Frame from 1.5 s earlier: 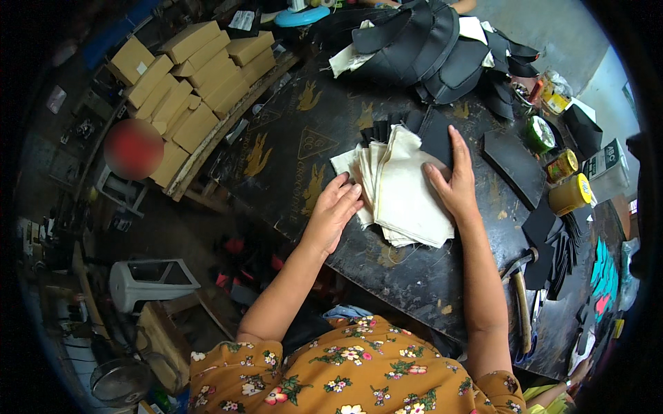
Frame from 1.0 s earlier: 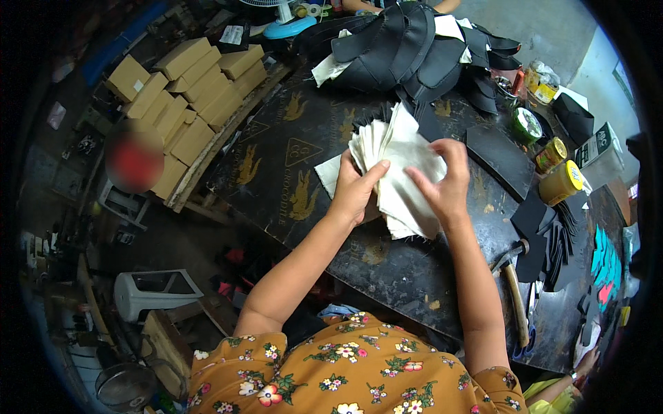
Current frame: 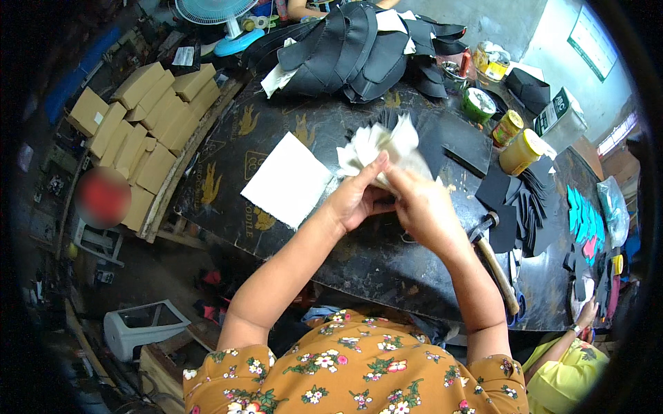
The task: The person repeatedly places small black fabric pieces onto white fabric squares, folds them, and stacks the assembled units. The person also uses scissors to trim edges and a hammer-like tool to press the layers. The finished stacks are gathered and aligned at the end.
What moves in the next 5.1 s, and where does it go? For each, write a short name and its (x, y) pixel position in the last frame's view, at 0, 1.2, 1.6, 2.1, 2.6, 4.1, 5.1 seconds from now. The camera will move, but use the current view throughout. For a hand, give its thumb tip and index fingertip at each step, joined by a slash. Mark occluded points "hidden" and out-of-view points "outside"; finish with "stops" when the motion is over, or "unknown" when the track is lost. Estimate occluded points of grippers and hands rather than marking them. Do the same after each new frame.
stack of white and black fabric pieces: (392, 157) (449, 159) (445, 167) (393, 194) (398, 207) (402, 183) (402, 184)
small angular white fabric piece: hidden (354, 149) (328, 152) stops
left hand: (380, 153)/(397, 160) (350, 148)/(339, 130) (384, 165)/(410, 175) (389, 202)/(402, 205) (388, 207)/(389, 195) (370, 203)/(365, 186) (367, 205)/(369, 193)
right hand: (401, 199)/(390, 172) (473, 181)/(477, 147) (475, 177)/(458, 137) (395, 254)/(380, 225) (407, 214)/(406, 195) (443, 215)/(455, 201) (443, 219)/(450, 210)

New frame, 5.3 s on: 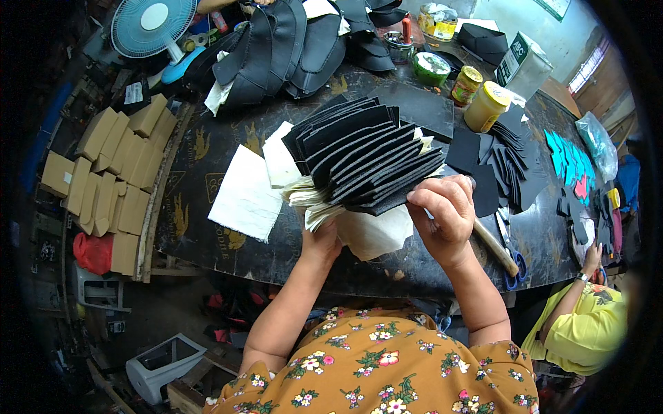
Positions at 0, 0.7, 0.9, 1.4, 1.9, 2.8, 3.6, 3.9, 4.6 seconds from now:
left hand: (337, 200)/(331, 185) (326, 199)/(327, 181) (333, 200)/(326, 181) (329, 202)/(315, 182) (331, 208)/(316, 184) (330, 208)/(317, 184) (320, 205)/(318, 185) (330, 208)/(312, 185) (329, 212)/(313, 188)
right hand: (409, 202)/(405, 189) (409, 205)/(411, 200) (406, 206)/(409, 203) (406, 205)/(408, 203) (408, 204)/(399, 185) (406, 207)/(398, 199) (408, 209)/(399, 200) (407, 210)/(399, 200) (412, 214)/(400, 174)

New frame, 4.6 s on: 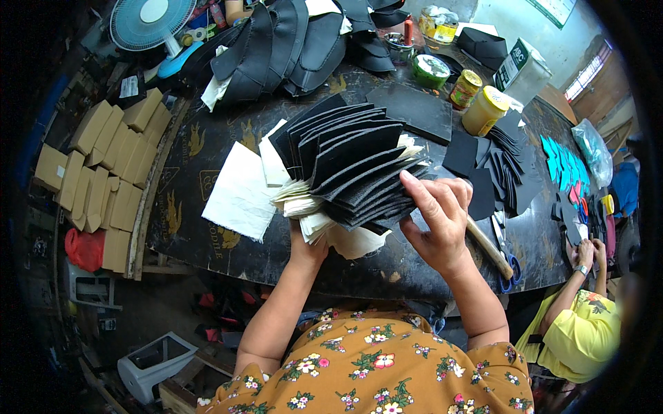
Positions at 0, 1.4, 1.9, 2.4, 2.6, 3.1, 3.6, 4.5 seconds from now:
stack of white and black fabric pieces: (348, 173) (346, 176) (346, 177) (347, 180) (347, 179) (348, 181) (347, 186) (359, 202)
left hand: (325, 212)/(308, 188) (323, 211)/(311, 189) (332, 219)/(311, 188) (320, 220)/(305, 190) (321, 221)/(307, 189) (296, 213)/(306, 184) (288, 208)/(306, 181) (291, 219)/(327, 184)
right hand: (410, 216)/(401, 176) (406, 229)/(409, 175) (407, 234)/(401, 181) (406, 234)/(404, 211) (405, 238)/(406, 216) (403, 246)/(402, 175) (410, 242)/(400, 207) (404, 257)/(412, 180)

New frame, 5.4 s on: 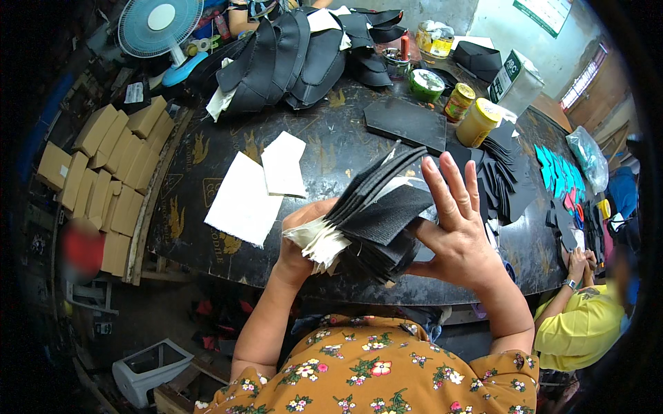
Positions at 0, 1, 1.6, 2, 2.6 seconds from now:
stack of white and black fabric pieces: (363, 219) (372, 247) (354, 202) (350, 201) (338, 201)
left hand: (336, 226)/(342, 200) (349, 248)/(365, 215) (345, 165)/(351, 172) (341, 167)/(349, 169) (326, 176)/(333, 169)
right hand: (414, 270)/(419, 237) (412, 282)/(413, 199) (426, 191)/(413, 172) (349, 307)/(327, 278) (387, 228)/(376, 205)

